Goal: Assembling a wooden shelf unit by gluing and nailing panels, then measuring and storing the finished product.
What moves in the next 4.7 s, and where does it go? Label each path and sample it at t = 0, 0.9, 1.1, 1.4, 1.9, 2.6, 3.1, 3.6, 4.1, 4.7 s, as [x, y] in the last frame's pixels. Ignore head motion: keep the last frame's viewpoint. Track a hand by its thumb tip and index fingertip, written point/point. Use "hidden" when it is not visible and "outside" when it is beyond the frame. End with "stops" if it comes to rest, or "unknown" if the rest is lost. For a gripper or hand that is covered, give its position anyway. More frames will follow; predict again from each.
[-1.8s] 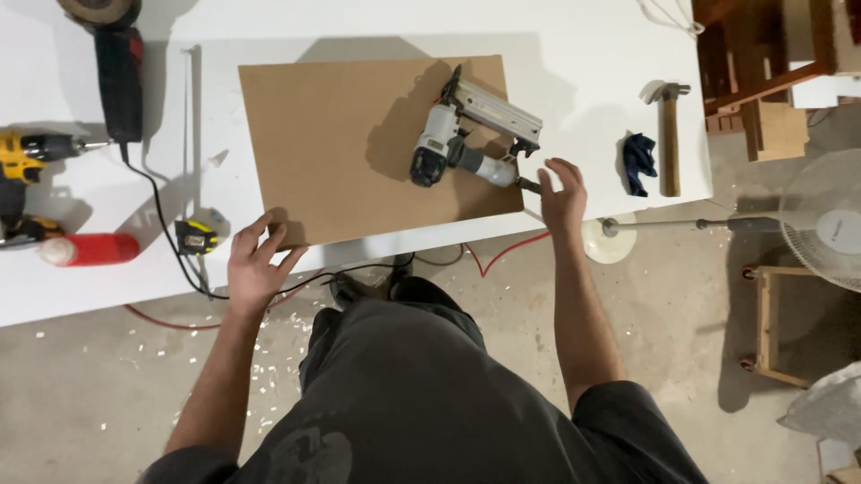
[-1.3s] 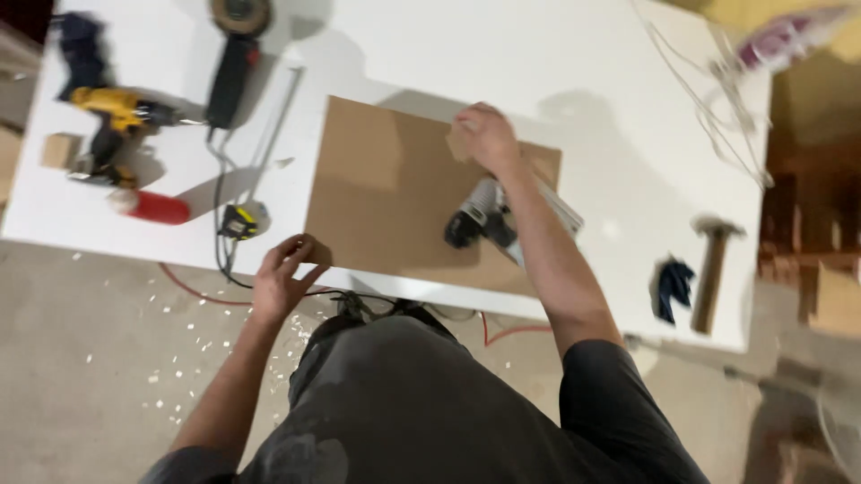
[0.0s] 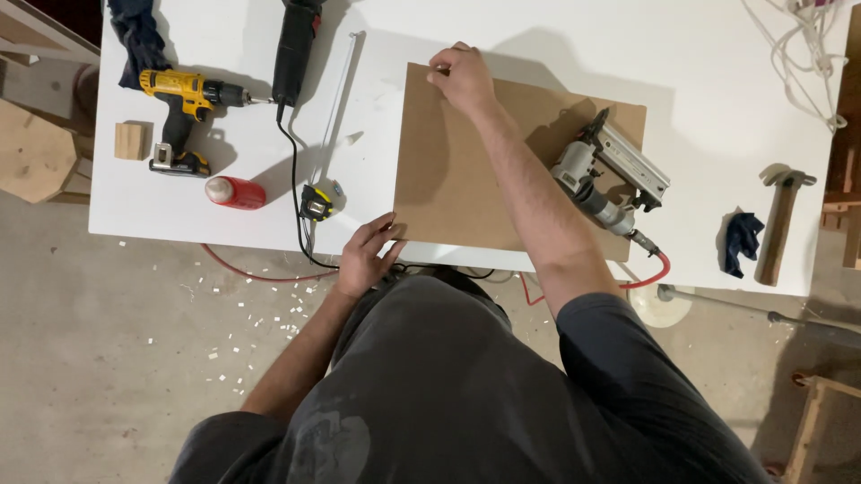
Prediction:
left hand: [403, 242]/[398, 228] [402, 240]/[398, 226] [402, 240]/[397, 226] [401, 241]/[396, 229] [401, 243]/[394, 228] [392, 227]/[384, 209] [393, 240]/[385, 218] [396, 243]/[390, 223] [401, 246]/[382, 225] [401, 243]/[391, 226]
right hand: [427, 74]/[428, 69] [411, 81]/[421, 67] stops

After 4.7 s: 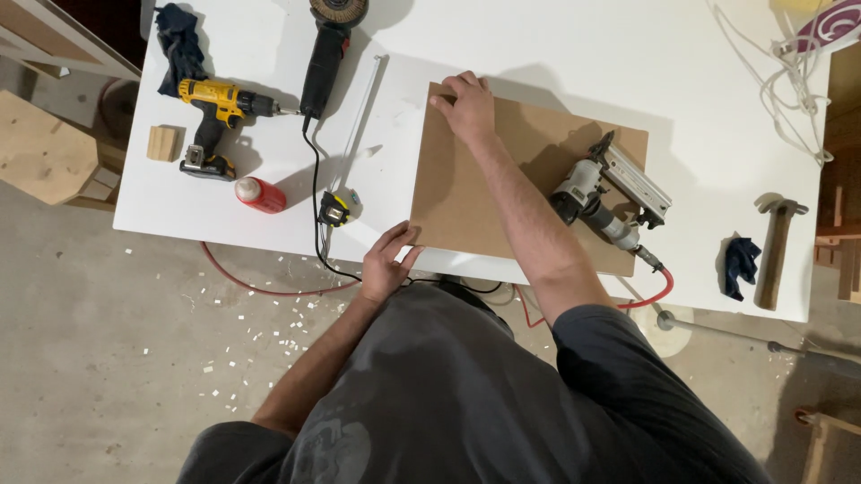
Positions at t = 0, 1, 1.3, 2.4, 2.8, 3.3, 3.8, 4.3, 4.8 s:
left hand: [421, 248]/[413, 230] [420, 247]/[413, 221] [415, 230]/[408, 221] [510, 107]/[503, 95] [579, 116]/[575, 111] [603, 125]/[602, 123] [470, 96]/[466, 88] [459, 89]/[449, 85] [450, 88]/[450, 84]
right hand: [433, 98]/[441, 88] [433, 97]/[442, 88] [433, 96]/[443, 83] [657, 139]/[666, 122] [644, 135]/[643, 121] [644, 133]/[644, 122] [649, 138]/[659, 121] [607, 276]/[615, 262] [546, 261]/[551, 258]

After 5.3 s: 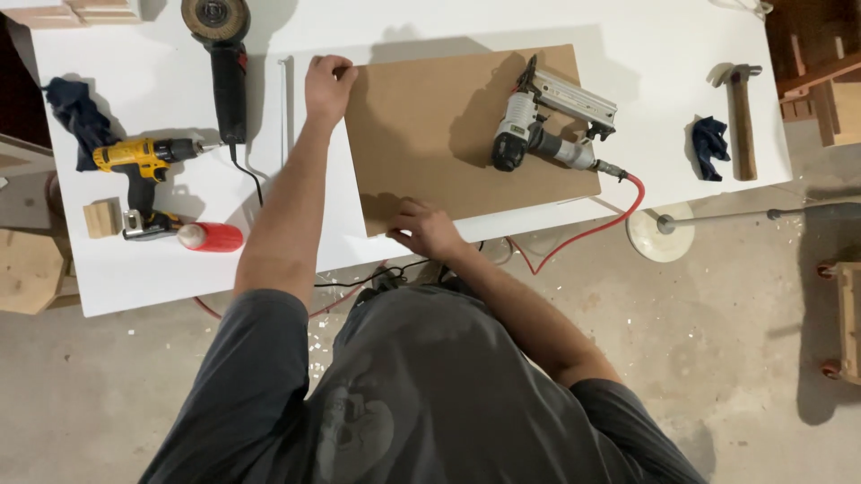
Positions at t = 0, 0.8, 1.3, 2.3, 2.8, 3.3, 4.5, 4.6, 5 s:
silver and black pneumatic nail gun: [549, 121] [549, 120] [573, 110] [379, 42] [376, 41] [372, 45] [379, 69] stops
left hand: [351, 70]/[351, 66] [375, 161]/[346, 136] stops
right hand: [388, 230]/[389, 228] [520, 172]/[533, 132] [564, 145]/[575, 123] [350, 57]/[385, 26] [346, 56]/[381, 23] [353, 58]/[377, 33] [356, 86]/[385, 59] stops

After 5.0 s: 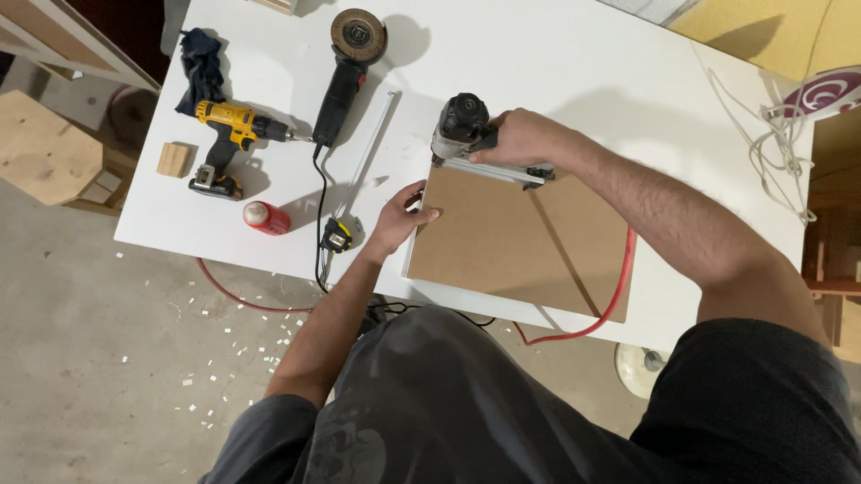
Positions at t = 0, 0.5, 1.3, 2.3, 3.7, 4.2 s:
silver and black pneumatic nail gun: [478, 144] [476, 147] [471, 181] [462, 198] [449, 255] [445, 260]
left hand: [439, 214]/[425, 183] [439, 215]/[424, 184] [433, 230]/[415, 202] [431, 236]/[420, 199] [422, 237]/[409, 200] [423, 233]/[411, 199]
right hand: [463, 158]/[493, 144] [462, 162]/[491, 146] [460, 188]/[495, 195] [453, 217]/[494, 212] [438, 275]/[485, 271] [436, 283]/[480, 279]

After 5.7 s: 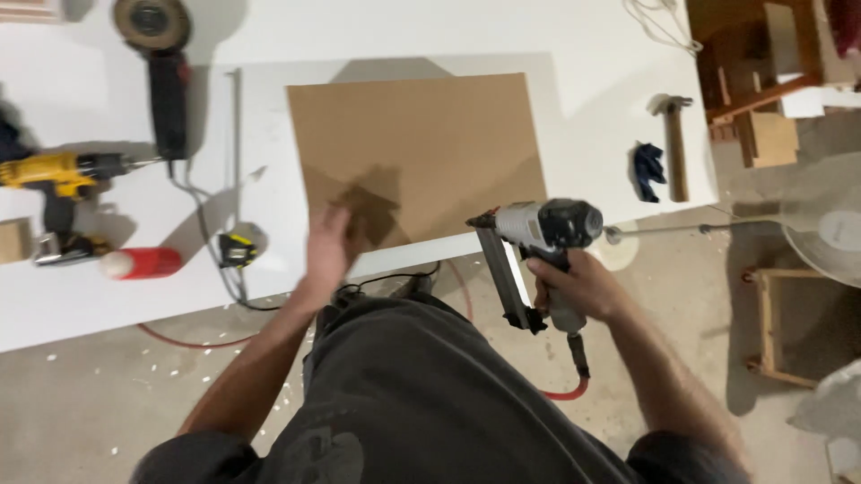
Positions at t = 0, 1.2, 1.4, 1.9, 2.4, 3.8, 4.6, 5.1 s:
silver and black pneumatic nail gun: [538, 249] [573, 237] [574, 236] [570, 236] [556, 245] [521, 250] [478, 255] [468, 259]
left hand: [360, 234]/[354, 210] [556, 254]/[546, 260] [556, 254]/[545, 259] [555, 256]/[544, 262] [543, 262]/[531, 267] [512, 268]/[503, 273] [470, 274]/[466, 278] [463, 276]/[460, 281]
right hand: [523, 264]/[536, 300] [560, 235]/[580, 265] [559, 235]/[581, 265] [556, 233]/[580, 265] [544, 245]/[565, 280] [504, 253]/[530, 291] [455, 257]/[481, 291] [444, 263]/[474, 304]

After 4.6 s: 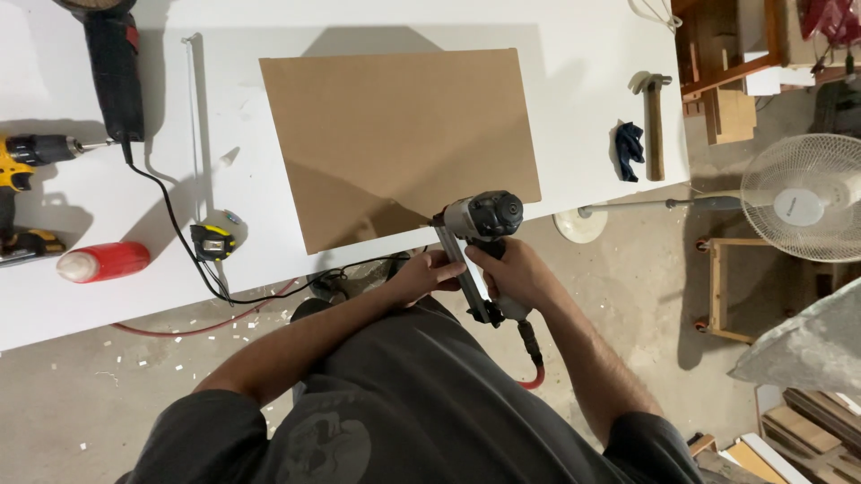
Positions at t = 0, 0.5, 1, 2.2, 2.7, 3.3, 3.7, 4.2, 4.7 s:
silver and black pneumatic nail gun: [480, 245] [471, 249] [422, 255] [527, 174] [553, 54] [541, 39] [535, 46] [546, 41] [500, 45]
left hand: [471, 263]/[464, 266] [465, 266]/[458, 268] [417, 276]/[411, 274] [509, 200]/[494, 202] [533, 84]/[516, 96] [523, 81]/[514, 96] [520, 92]/[510, 104] [517, 78]/[508, 85] [487, 82]/[479, 97]
right hand: [461, 249]/[488, 284] [451, 257]/[483, 298] [402, 267]/[438, 303] [501, 183]/[523, 230] [546, 41]/[554, 69] [533, 28]/[545, 59] [526, 35]/[537, 61] [535, 29]/[545, 57] [490, 39]/[502, 60]

